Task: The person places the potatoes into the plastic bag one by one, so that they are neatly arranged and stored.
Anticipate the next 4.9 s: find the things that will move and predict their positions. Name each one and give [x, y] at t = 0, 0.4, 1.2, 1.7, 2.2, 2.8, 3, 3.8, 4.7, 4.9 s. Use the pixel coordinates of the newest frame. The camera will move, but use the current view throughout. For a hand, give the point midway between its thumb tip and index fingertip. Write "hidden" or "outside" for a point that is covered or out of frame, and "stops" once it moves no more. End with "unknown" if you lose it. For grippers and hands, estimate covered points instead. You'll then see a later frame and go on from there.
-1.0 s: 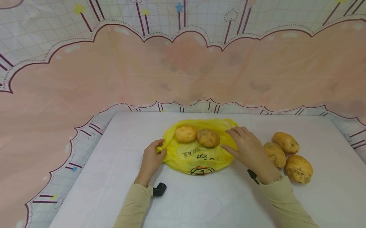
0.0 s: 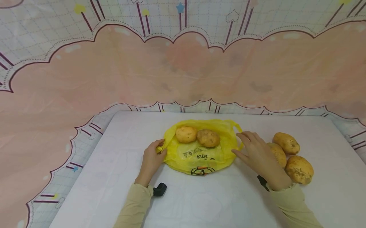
oval yellow-brown potato with dark patches: [277, 154] [277, 154] [277, 154] [277, 154] [277, 154] [270, 154] [270, 153] [270, 151] [264, 148] [262, 147]
right hand: [231, 143] [235, 144] [244, 146] [251, 148] [256, 150] [261, 150] [261, 151] [260, 152] [255, 149] [253, 149]

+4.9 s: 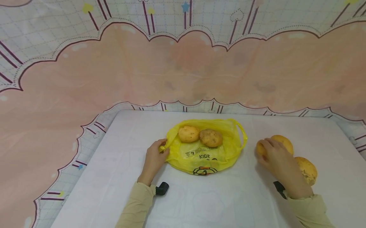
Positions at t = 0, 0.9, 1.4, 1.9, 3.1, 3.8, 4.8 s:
oval yellow-brown potato with dark patches: [264, 149] [259, 142] [258, 139] [254, 136] [240, 139] [231, 140] [215, 142]
right hand: [255, 150] [251, 143] [251, 139] [247, 137] [234, 139] [226, 141] [211, 145]

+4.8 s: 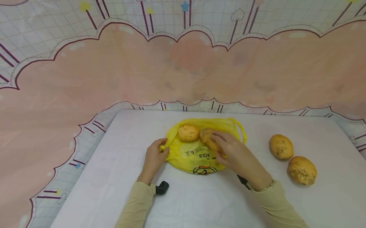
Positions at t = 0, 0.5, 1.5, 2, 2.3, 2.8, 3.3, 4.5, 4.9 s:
oval yellow-brown potato with dark patches: [214, 142] [209, 145] [196, 150] [190, 150] [188, 150] [186, 151] [185, 151] [186, 150] [187, 151]
right hand: [210, 145] [203, 147] [189, 153] [184, 154] [183, 154] [180, 154] [177, 154] [186, 153] [191, 154]

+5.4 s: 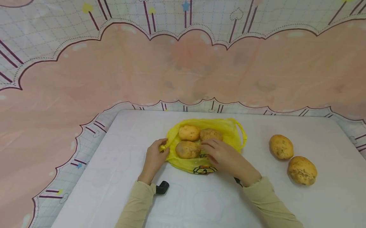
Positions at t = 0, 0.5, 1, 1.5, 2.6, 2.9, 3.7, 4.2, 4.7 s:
right hand: [200, 152] [208, 150] [216, 147] [224, 146] [241, 143] [245, 141] [258, 140] [264, 139] [267, 140]

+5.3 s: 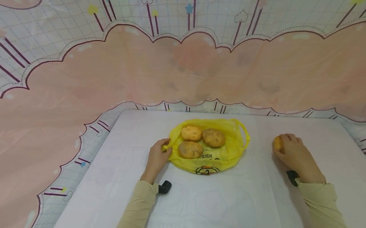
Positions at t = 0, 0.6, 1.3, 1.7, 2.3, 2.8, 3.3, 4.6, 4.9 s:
oblong golden-yellow potato: [281, 145] [280, 144] [278, 142] [275, 140] [268, 139] [263, 138] [258, 135] [238, 140] [234, 142]
right hand: [274, 144] [273, 145] [269, 141] [266, 139] [259, 138] [254, 137] [249, 135] [230, 140] [226, 141]

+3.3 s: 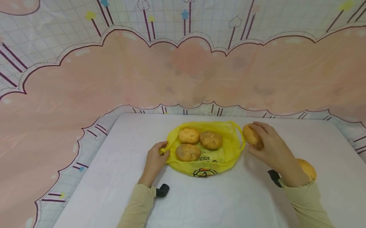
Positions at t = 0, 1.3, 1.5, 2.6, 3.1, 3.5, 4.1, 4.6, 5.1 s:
oblong golden-yellow potato: [253, 136] [234, 141] [230, 143] [216, 148] [212, 151] stops
right hand: [245, 136] [226, 141] [223, 142] [210, 149] [206, 152] [204, 155] stops

